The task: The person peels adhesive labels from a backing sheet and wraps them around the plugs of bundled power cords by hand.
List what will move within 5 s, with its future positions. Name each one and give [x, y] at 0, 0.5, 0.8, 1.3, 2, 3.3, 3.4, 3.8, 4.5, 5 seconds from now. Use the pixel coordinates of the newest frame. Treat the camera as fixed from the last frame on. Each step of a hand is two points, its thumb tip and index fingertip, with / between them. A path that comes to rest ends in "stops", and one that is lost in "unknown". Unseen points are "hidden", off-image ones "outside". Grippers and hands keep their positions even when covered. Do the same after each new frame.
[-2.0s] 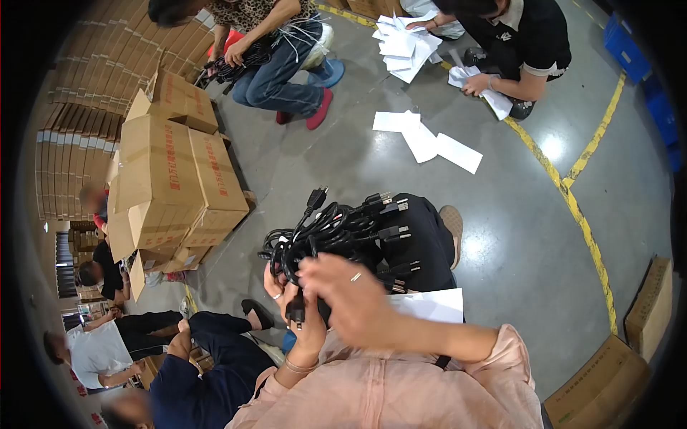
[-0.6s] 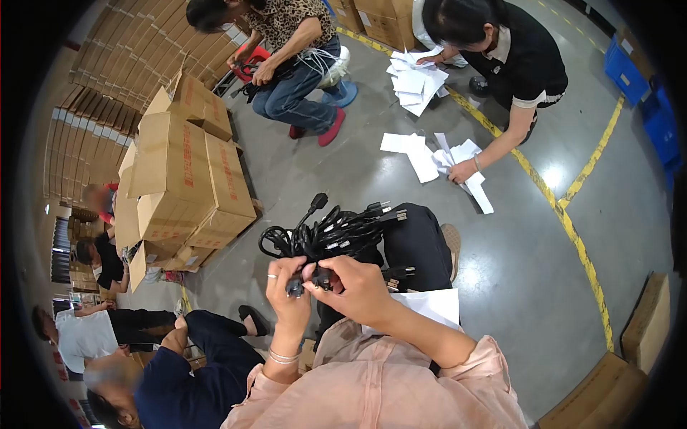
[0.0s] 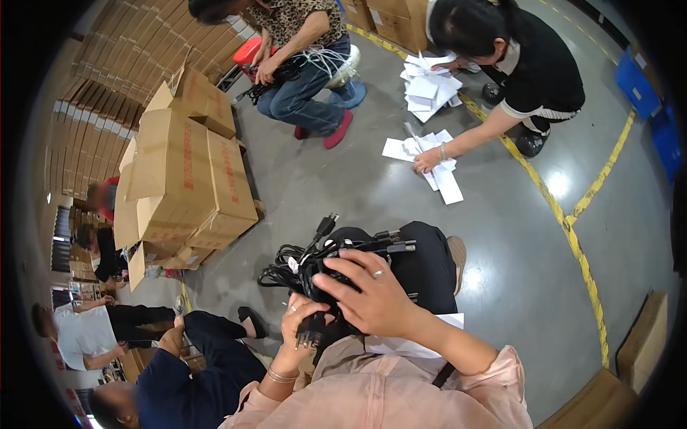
bundle of black power cords: [333, 268] [307, 263] [304, 292] [207, 351] [290, 340] [261, 356] [262, 359] [247, 353] [284, 342] [279, 343]
white label backing sheet: [416, 337] [416, 337] [416, 337] [501, 137] [484, 114] hidden hidden hidden hidden hidden
left hand: [332, 317]/[327, 306] [273, 281]/[269, 275] [254, 270]/[259, 281] [187, 345]/[174, 341] [267, 298]/[267, 288] [237, 350]/[234, 341] [240, 350]/[238, 341] [263, 358]/[251, 352] [245, 332]/[254, 324] [240, 321]/[257, 318]
right hand: [340, 301]/[320, 281] [318, 211]/[322, 198] [433, 316]/[438, 288] [525, 165]/[524, 163] [503, 130]/[501, 129] [227, 325]/[210, 293] [231, 336]/[210, 308] [229, 340]/[228, 328] [255, 322]/[256, 315] [187, 359]/[183, 356]

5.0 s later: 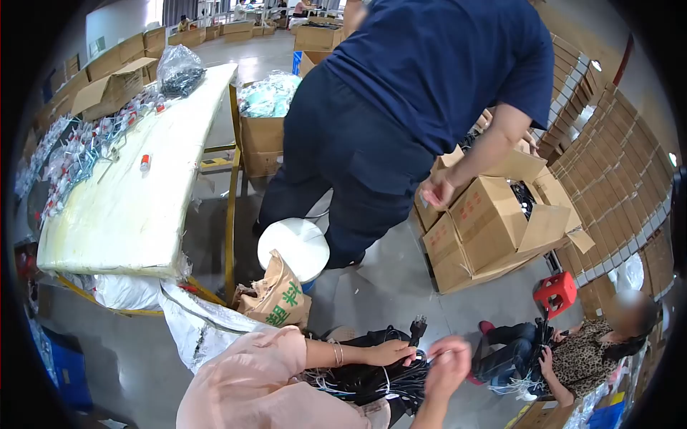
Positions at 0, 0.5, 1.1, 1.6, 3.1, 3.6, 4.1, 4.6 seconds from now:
bundle of black power cords: [381, 378] [385, 377] [390, 380] [388, 374] [404, 378] [410, 375] [393, 380] [403, 382]
right hand: [434, 353]/[438, 346] [326, 416]/[301, 400] [336, 421]/[306, 408] [341, 400]/[311, 381] [324, 416]/[286, 390] [329, 412]/[288, 386] [341, 407]/[293, 384] [361, 393]/[326, 373]

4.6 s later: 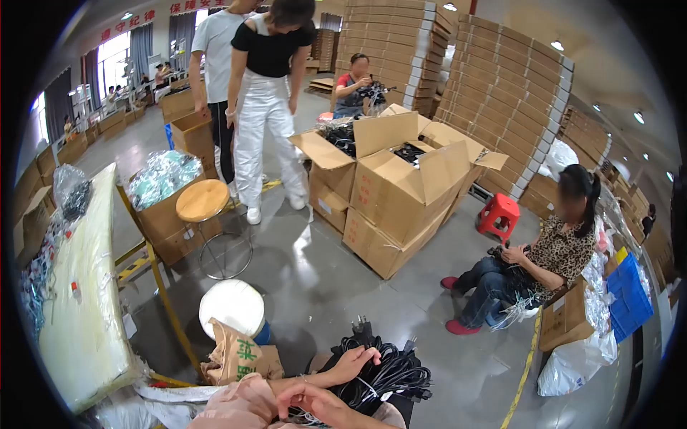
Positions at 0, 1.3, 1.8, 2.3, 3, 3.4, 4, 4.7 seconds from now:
bundle of black power cords: [381, 375] [371, 369] [372, 370] [373, 387] [376, 384] [396, 375] [397, 367] [388, 375]
left hand: [372, 350]/[378, 357] [373, 354]/[377, 359] [374, 354]/[375, 361] [389, 358]/[386, 365] [386, 352]/[380, 365] stops
right hand: [317, 405]/[279, 401] [397, 347]/[396, 347] [397, 348]/[396, 348] [400, 350]/[399, 348] [419, 345]/[417, 340] [398, 399]/[415, 370] [330, 412]/[337, 381] [304, 419]/[305, 391]

